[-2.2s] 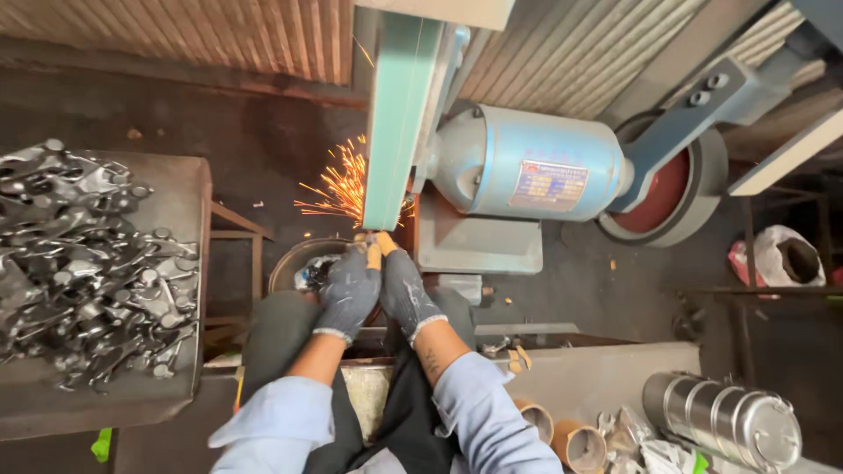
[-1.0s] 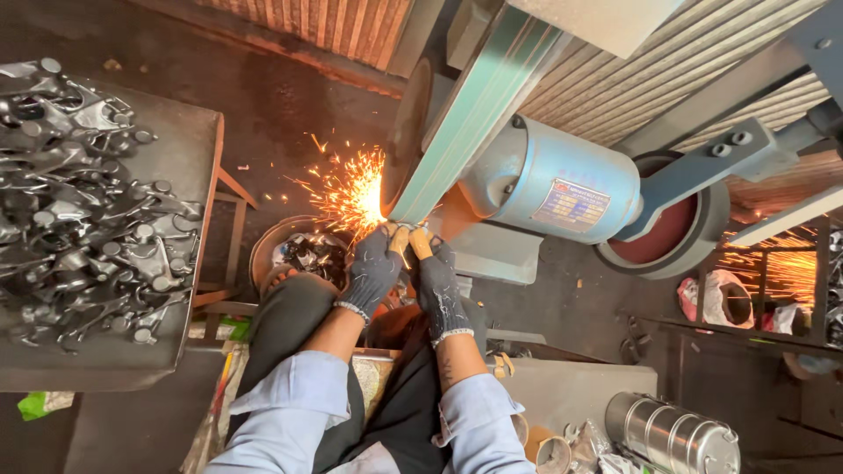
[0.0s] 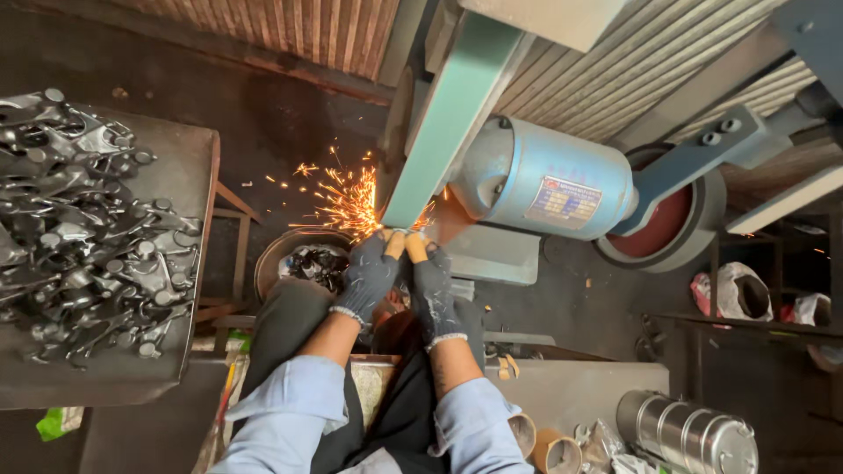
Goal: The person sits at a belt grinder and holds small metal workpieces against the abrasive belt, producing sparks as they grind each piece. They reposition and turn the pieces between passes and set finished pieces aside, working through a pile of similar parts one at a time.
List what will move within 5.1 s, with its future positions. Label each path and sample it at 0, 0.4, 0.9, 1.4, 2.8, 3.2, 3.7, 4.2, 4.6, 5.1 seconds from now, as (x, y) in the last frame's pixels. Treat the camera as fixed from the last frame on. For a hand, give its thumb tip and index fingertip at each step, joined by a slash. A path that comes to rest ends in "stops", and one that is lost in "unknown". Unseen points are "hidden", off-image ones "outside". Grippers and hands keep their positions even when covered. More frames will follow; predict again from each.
forked metal workpiece: (400, 236) (401, 264) (389, 237) (387, 239) (398, 235) (406, 235) (411, 236) (398, 276) (389, 239) (387, 288)
left hand: (400, 235)/(398, 235) (393, 282)/(389, 274) (382, 252)/(386, 245) (389, 247)/(385, 236) (395, 236)/(395, 234) (404, 240)/(400, 237) (407, 241)/(404, 234) (403, 307)/(401, 265) (395, 245)/(405, 247) (409, 326)/(396, 280)
right hand: (413, 238)/(407, 236) (405, 275)/(420, 246) (390, 240)/(386, 242) (402, 238)/(383, 231) (405, 239)/(401, 228) (413, 240)/(406, 234) (420, 244)/(414, 238) (399, 291)/(397, 278) (380, 253)/(375, 244) (387, 320)/(391, 292)

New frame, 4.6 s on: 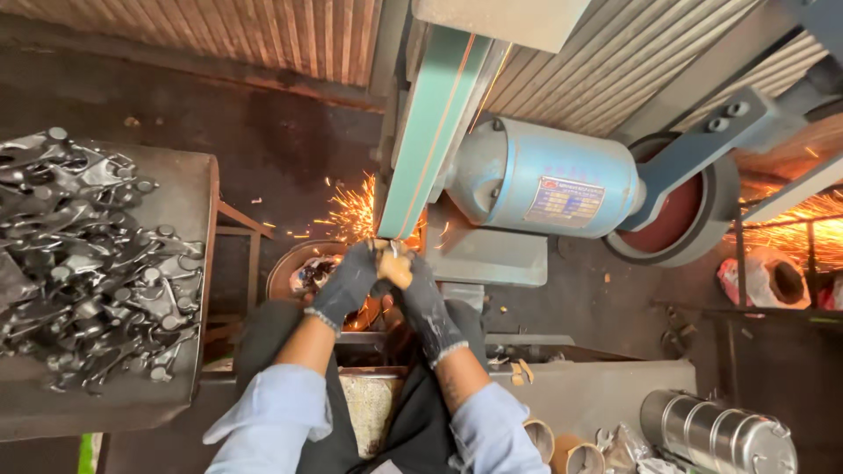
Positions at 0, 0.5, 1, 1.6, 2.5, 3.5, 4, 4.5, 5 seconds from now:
forked metal workpiece: (391, 249) (390, 300) (392, 252) (397, 272) (411, 236) hidden hidden hidden hidden
forked metal workpiece: hidden hidden hidden hidden hidden (386, 326) (378, 243) (386, 242) (400, 246)
left hand: (398, 254)/(409, 256) (414, 337)/(399, 291) (398, 256)/(407, 251) (401, 290)/(402, 266) (437, 263)/(438, 256) (376, 356)/(379, 315) (387, 252)/(378, 250) (385, 242)/(389, 243) (395, 246)/(396, 241)
right hand: (383, 263)/(379, 255) (392, 332)/(394, 303) (395, 258)/(374, 252) (405, 273)/(393, 272) (430, 223)/(415, 225) (393, 307)/(378, 298) (387, 234)/(369, 235) (394, 243)/(388, 242) (409, 246)/(403, 249)

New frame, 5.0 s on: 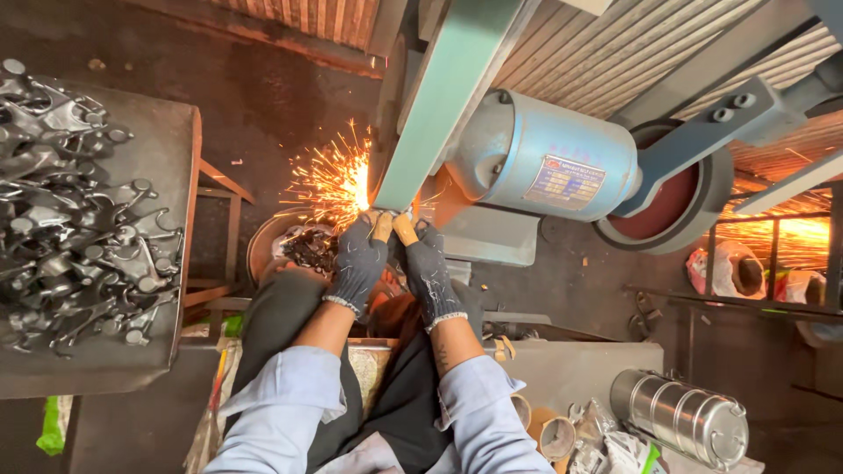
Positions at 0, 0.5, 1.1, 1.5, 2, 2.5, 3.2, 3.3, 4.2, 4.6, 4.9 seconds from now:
forked metal workpiece: (391, 217) (402, 217) (407, 232) (388, 222) (383, 216) (391, 224) (379, 213) (382, 214) (399, 215) (403, 216) (407, 225)
left hand: (386, 217)/(387, 212) (392, 228)/(387, 220) (405, 247)/(403, 234) (377, 240)/(379, 229) (380, 231)/(375, 226) (383, 235)/(383, 226) (374, 212)/(376, 208) (372, 222)/(377, 208) (387, 233)/(391, 218) (397, 226)/(396, 222) (401, 234)/(399, 230)
right hand: (400, 218)/(394, 221) (410, 221)/(401, 219) (427, 243)/(444, 236) (392, 227)/(380, 223) (385, 218)/(378, 219) (388, 229)/(388, 212) (386, 215)/(378, 217) (389, 216)/(383, 218) (407, 221)/(401, 216) (413, 226)/(409, 222) (413, 236)/(412, 227)

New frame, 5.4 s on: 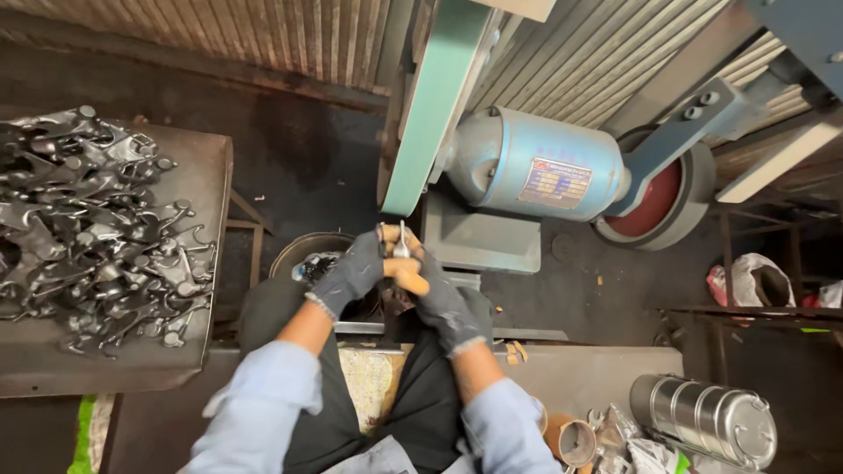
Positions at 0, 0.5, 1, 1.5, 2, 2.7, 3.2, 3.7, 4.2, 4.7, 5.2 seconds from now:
forked metal workpiece: (400, 246) (399, 247) (400, 265) (397, 235) (399, 255) (404, 232) (420, 221) hidden hidden hidden hidden
forked metal workpiece: hidden hidden hidden hidden hidden hidden hidden hidden (397, 296) (383, 230) (389, 230)
left hand: (405, 268)/(413, 257) (399, 247)/(411, 257) (401, 299)/(387, 246) (400, 246)/(408, 246) (409, 293)/(414, 258) (404, 238)/(402, 240) (425, 237)/(416, 244) (232, 205)/(218, 203) (387, 315)/(373, 289) (387, 241)/(376, 231) (382, 232)/(384, 229)
right hand: (404, 280)/(394, 251) (391, 278)/(382, 249) (395, 283)/(397, 251) (389, 254)/(388, 243) (402, 259)/(387, 257) (414, 242)/(407, 243) (431, 216)/(421, 213) (332, 309)/(332, 293) (402, 273)/(386, 284) (390, 227)/(376, 224) (394, 229)/(388, 234)

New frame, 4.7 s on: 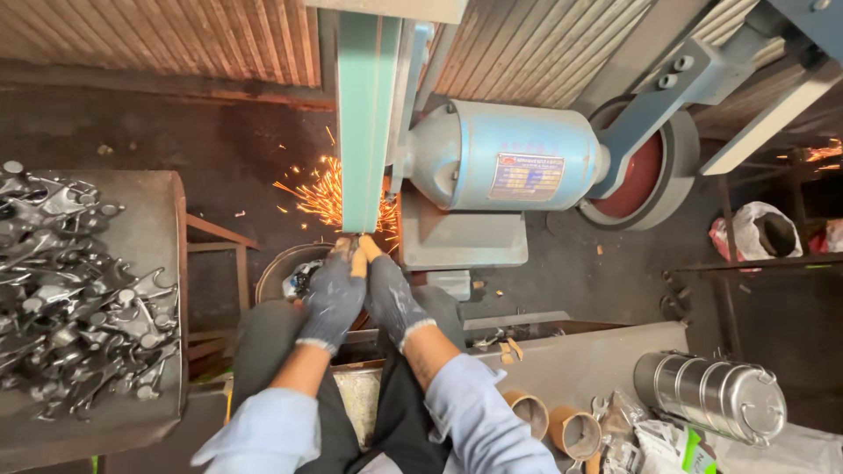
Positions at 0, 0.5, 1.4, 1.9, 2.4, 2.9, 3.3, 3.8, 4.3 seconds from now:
forked metal workpiece: (356, 241) (364, 240) (383, 238) (391, 238) (384, 269) (373, 239) (363, 242) (381, 242) (375, 244)
left hand: (361, 253)/(350, 243) (356, 243)/(358, 238) (379, 241)/(377, 239) (385, 242)/(386, 242) (380, 291)/(382, 275) (364, 254)/(364, 243) (365, 249)/(359, 241) (371, 252)/(389, 251) (365, 248)/(373, 240)
right hand: (363, 236)/(348, 235) (368, 238)/(363, 243) (391, 241)/(383, 241) (400, 245)/(392, 240) (383, 278)/(390, 250) (376, 243)/(372, 246) (379, 236)/(361, 234) (364, 242)/(365, 243) (368, 246)/(364, 243)

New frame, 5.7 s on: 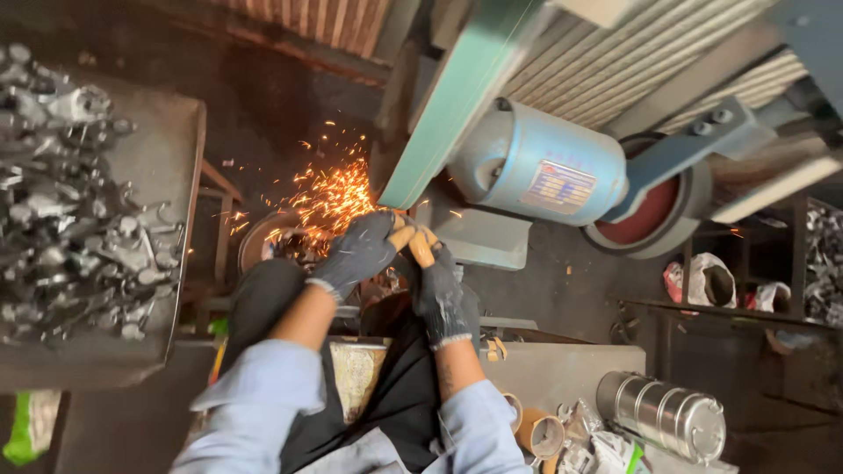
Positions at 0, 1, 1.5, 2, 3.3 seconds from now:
forked metal workpiece: (407, 222) (591, 437) hidden hidden hidden
forked metal workpiece: hidden hidden hidden (350, 286) (390, 204)
left hand: (409, 234)/(402, 233) (373, 353)/(375, 324) (135, 169)/(121, 145) (359, 298)/(360, 282) (388, 203)/(386, 203)
right hand: (413, 240)/(405, 228) (582, 444)/(608, 424) (285, 352)/(288, 306) (375, 293)/(364, 270) (401, 209)/(393, 208)

